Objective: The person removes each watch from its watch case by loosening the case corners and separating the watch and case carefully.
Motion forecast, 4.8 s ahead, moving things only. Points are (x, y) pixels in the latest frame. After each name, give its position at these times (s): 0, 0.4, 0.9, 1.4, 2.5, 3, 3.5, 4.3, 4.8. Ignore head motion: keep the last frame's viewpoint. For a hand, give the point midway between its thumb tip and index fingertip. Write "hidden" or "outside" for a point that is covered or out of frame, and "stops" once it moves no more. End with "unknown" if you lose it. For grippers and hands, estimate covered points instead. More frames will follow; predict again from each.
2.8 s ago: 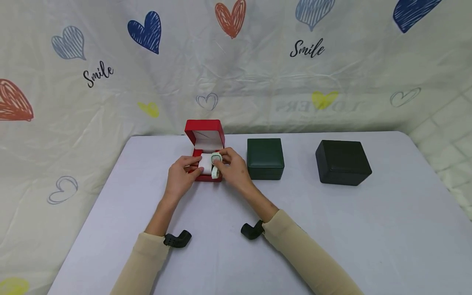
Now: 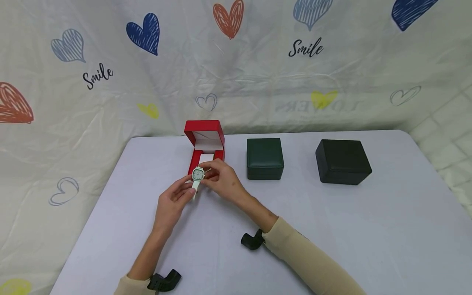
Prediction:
pale green wristwatch: (197, 179) (197, 181) (191, 186) (188, 189) (186, 196) stops
left hand: (199, 184) (198, 187) (193, 192) (191, 195) (189, 200) (189, 198) (188, 196) (191, 185) (213, 180)
right hand: (205, 175) (204, 179) (200, 183) (198, 186) (195, 193) (197, 192) (198, 191) (217, 177) (234, 166)

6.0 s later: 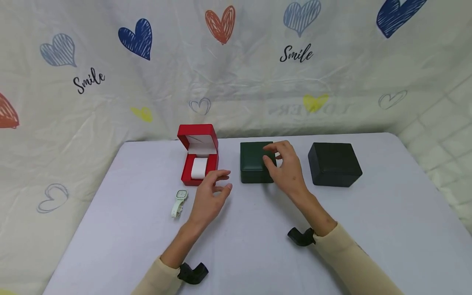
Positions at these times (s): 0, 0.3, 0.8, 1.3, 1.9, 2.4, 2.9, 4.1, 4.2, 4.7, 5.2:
left hand: (237, 180) (243, 178) (249, 174) (252, 173) (253, 168) (253, 163) (253, 163) (254, 169) stops
right hand: (271, 153) (277, 153) (275, 157) (269, 165) (273, 161) (275, 159) (275, 157) (272, 145) (272, 144) (272, 138) (273, 134)

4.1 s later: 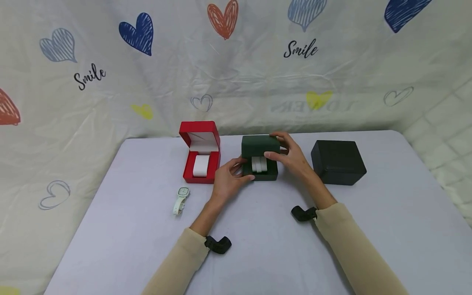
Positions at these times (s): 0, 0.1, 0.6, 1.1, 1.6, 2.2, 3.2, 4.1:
right hand: (275, 143) (275, 142) (275, 136) (275, 131) (275, 130) (278, 135) (269, 154) (265, 160)

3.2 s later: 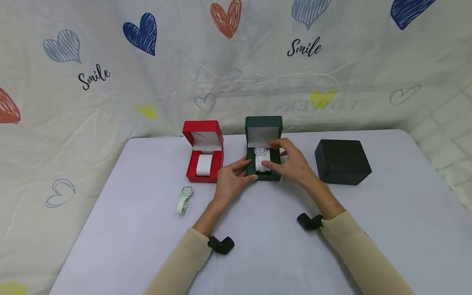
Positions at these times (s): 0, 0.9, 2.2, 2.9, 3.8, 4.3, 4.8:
white wristwatch: (260, 156) (262, 156) (265, 150) (268, 153) (265, 163) (263, 166) (264, 167)
white watch cushion: (263, 161) (264, 160) (265, 154) (267, 157) (266, 167) (264, 170) (264, 172)
right hand: (272, 153) (268, 159) (269, 154) (271, 157) (269, 167) (267, 170) (267, 172)

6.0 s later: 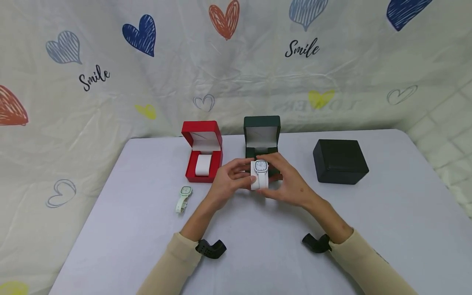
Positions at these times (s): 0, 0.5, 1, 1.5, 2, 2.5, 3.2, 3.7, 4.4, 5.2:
white wristwatch: (261, 170) (264, 171) (263, 172) (263, 172) (264, 171) (268, 170) (268, 169) (268, 170) (272, 164) (276, 161)
white watch cushion: (259, 175) (259, 176) (257, 176) (257, 177) (257, 176) (261, 175) (261, 175) (259, 176) (259, 171) (261, 163)
left hand: (259, 170) (259, 170) (258, 171) (259, 171) (259, 169) (261, 168) (261, 167) (261, 169) (260, 163) (263, 155)
right hand: (264, 175) (265, 176) (263, 176) (265, 175) (267, 169) (271, 164) (271, 164) (270, 165) (276, 159) (280, 155)

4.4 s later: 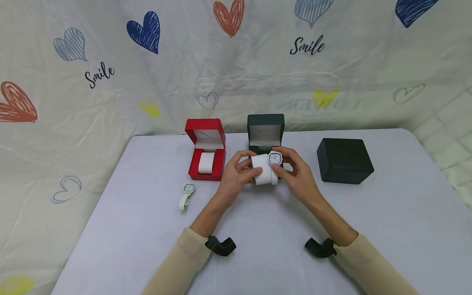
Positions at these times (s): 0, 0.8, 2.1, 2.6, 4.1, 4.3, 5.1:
white wristwatch: (275, 163) (279, 160) (282, 156) (282, 156) (278, 159) stops
white watch cushion: (263, 170) (264, 161) (266, 153) (266, 154) (266, 157) stops
left hand: (264, 162) (267, 154) (267, 151) (268, 152) (268, 154) (268, 153) (269, 157)
right hand: (279, 157) (284, 154) (286, 151) (287, 150) (283, 152) stops

